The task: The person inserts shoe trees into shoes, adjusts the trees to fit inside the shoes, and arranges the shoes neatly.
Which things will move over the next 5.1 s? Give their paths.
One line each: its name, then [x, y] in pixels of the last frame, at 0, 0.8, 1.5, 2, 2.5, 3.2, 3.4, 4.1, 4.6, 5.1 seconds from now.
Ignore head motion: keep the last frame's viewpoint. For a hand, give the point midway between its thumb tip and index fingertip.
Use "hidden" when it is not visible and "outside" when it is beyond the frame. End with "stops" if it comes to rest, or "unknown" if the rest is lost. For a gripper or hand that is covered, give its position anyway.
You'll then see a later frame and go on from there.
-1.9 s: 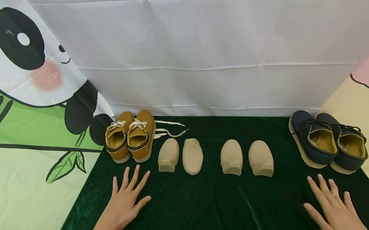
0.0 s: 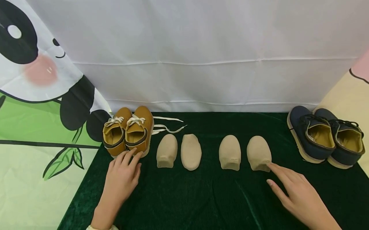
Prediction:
beige shoe tree: [229, 153] [229, 153] [229, 153] [229, 153] [229, 152] [228, 150] [224, 150] [207, 152] [180, 150] [149, 149]
left hand: [137, 158] [139, 152] [143, 149] [137, 143] [125, 136] [114, 129] [112, 128] [110, 126] [109, 124] [108, 122]
right hand: [260, 172] [230, 168] [227, 164] [224, 161] [223, 158] [223, 156] [221, 155] [203, 155] [175, 153] [144, 153]

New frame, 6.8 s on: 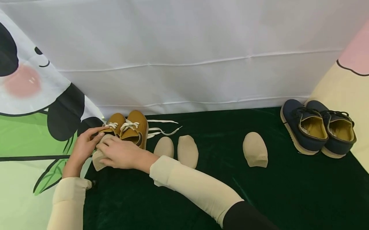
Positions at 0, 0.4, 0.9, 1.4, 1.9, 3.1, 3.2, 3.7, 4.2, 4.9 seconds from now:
beige shoe tree: [103, 153] [98, 151] [99, 147] [100, 144] [100, 144] [101, 143] [101, 144] [102, 143] [103, 143] [106, 142]
left hand: [101, 130] [100, 130] [100, 132] [99, 131] [95, 131] [97, 133] stops
right hand: [95, 154] [92, 149] [94, 144] [96, 141] [101, 140] [99, 140] [99, 140] [100, 141] [103, 141] [104, 151]

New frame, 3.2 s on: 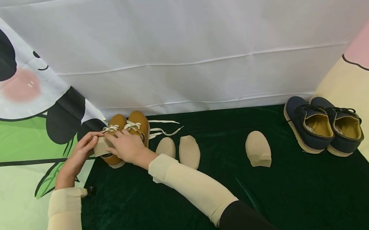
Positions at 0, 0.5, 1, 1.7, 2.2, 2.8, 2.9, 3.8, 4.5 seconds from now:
right hand: [101, 142] [101, 143] [105, 143] [106, 153] [107, 157] stops

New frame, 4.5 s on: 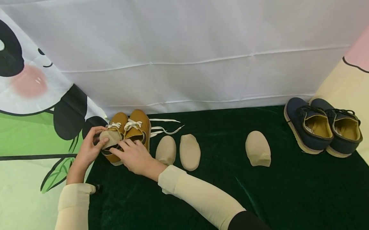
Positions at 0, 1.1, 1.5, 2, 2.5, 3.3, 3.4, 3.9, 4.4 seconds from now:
left hand: [103, 133] [103, 132] [107, 130] [113, 131] stops

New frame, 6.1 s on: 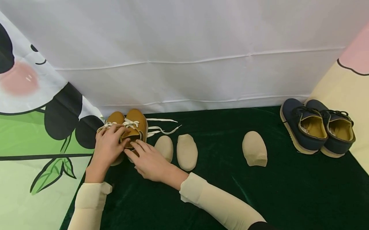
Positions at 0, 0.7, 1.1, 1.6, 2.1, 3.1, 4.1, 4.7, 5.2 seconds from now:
beige shoe tree: [164, 150] [163, 151] [162, 152] [161, 148] [163, 144] [150, 144] [147, 139] [145, 137] [144, 138]
left hand: [124, 135] [126, 128] [129, 129] [130, 129] [134, 128] [137, 126] [137, 126] [134, 127] [134, 127]
right hand: [126, 158] [146, 162] [153, 159] [155, 152] [158, 148] [148, 146] [146, 134] stops

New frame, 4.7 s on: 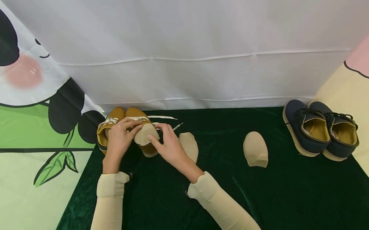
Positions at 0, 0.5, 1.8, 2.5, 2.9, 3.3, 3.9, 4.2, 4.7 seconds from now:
right hand: [147, 131] [146, 131] [142, 129] [140, 133] stops

